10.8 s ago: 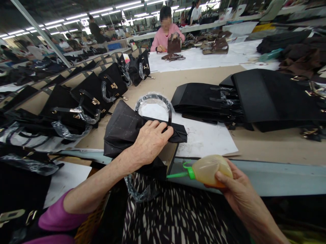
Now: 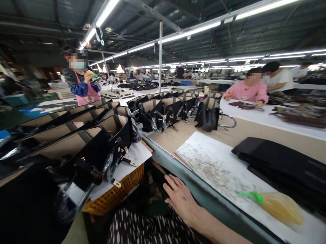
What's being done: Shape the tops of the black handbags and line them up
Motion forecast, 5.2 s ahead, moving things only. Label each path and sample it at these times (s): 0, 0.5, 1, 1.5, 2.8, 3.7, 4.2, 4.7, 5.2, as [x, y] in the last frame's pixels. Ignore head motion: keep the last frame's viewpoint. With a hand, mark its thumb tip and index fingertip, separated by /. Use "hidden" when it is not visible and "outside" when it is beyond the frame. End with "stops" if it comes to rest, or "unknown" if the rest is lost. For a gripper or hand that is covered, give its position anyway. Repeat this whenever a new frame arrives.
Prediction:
black handbag: [28, 207] [131, 159] [192, 131] [195, 135] [192, 143] [191, 138] [190, 135] [189, 137] [193, 140]
right hand: [169, 199]/[163, 187] [188, 197]/[183, 190] [192, 165]/[198, 143] [198, 166]/[205, 147] [214, 142]/[210, 141] [182, 142]/[179, 133] unknown

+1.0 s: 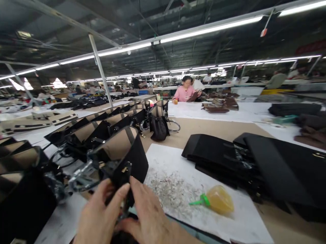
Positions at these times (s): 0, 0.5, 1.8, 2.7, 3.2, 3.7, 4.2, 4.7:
black handbag: [121, 166] [131, 166] [132, 176] [130, 169] [124, 170] [124, 172] [129, 175] [129, 175]
left hand: [131, 188]/[124, 179] [138, 210]/[134, 178] [104, 179]/[102, 182] [102, 192]/[100, 200] [105, 196]/[105, 202] [99, 202]/[92, 193] [132, 155]/[137, 149] [124, 156]/[124, 158]
right hand: [121, 229]/[130, 182] [139, 211]/[147, 176] [156, 164]/[154, 162] [123, 177]/[119, 165] unknown

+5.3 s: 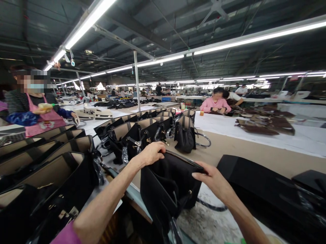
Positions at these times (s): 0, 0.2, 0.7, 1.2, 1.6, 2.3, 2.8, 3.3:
left hand: [164, 157]/[164, 156] [163, 156]/[162, 158] [164, 155]/[162, 156] [163, 153]/[163, 155] [162, 154]/[162, 154] [162, 153]/[161, 154] [160, 153]/[160, 152] [161, 155]/[162, 148]
right hand: [196, 175]/[190, 164] [193, 170]/[191, 162] [188, 165]/[188, 160] [188, 160]/[187, 162] [186, 159]/[184, 158] [174, 155]/[174, 157] [166, 153]/[167, 156] [193, 162]/[192, 165]

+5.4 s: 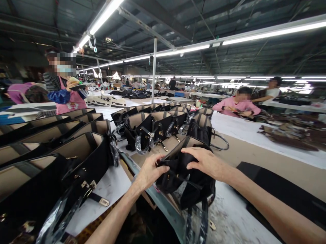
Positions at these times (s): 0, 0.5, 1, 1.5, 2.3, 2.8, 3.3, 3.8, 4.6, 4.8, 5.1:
black handbag: [186, 174] [181, 171] [177, 170] [174, 169] [171, 171] [180, 175] [181, 171] [181, 180] stops
left hand: [168, 169]/[170, 159] [164, 160]/[165, 156] [159, 157]/[163, 154] [155, 158]/[158, 154] [148, 155]/[154, 154] [175, 151]/[171, 144] [170, 144]/[171, 145] [166, 150]/[168, 153] [167, 153]/[172, 155] [165, 153]/[175, 153] [167, 154]/[177, 153]
right hand: [189, 163]/[182, 152] [181, 149]/[183, 155] [178, 144]/[171, 137] [170, 141]/[166, 140] [171, 141]/[171, 144] [178, 140]/[174, 142] [197, 152]/[196, 146] [203, 156]/[201, 157] [190, 149]/[186, 144] [191, 148]/[189, 151] [187, 150]/[186, 151]

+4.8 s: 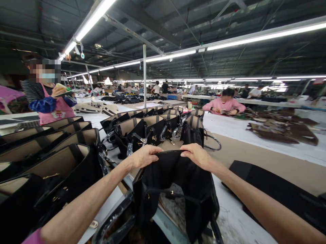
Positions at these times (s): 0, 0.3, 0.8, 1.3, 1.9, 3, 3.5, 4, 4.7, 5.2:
left hand: [156, 161]/[167, 159] [158, 162]/[169, 160] [160, 161]/[169, 161] [163, 156]/[170, 152] [170, 158]/[171, 157] [175, 150]/[175, 151] [175, 150]/[176, 152] [174, 149]/[174, 151] [173, 144]/[172, 147] [161, 160]/[158, 162]
right hand: [183, 153]/[182, 157] [179, 155]/[179, 156] [178, 153]/[184, 158] [176, 152]/[181, 158] [178, 151]/[184, 158] [175, 153]/[178, 155] [180, 150]/[183, 157] [186, 157]/[182, 151] [186, 151]/[189, 157] [188, 155]/[188, 156]

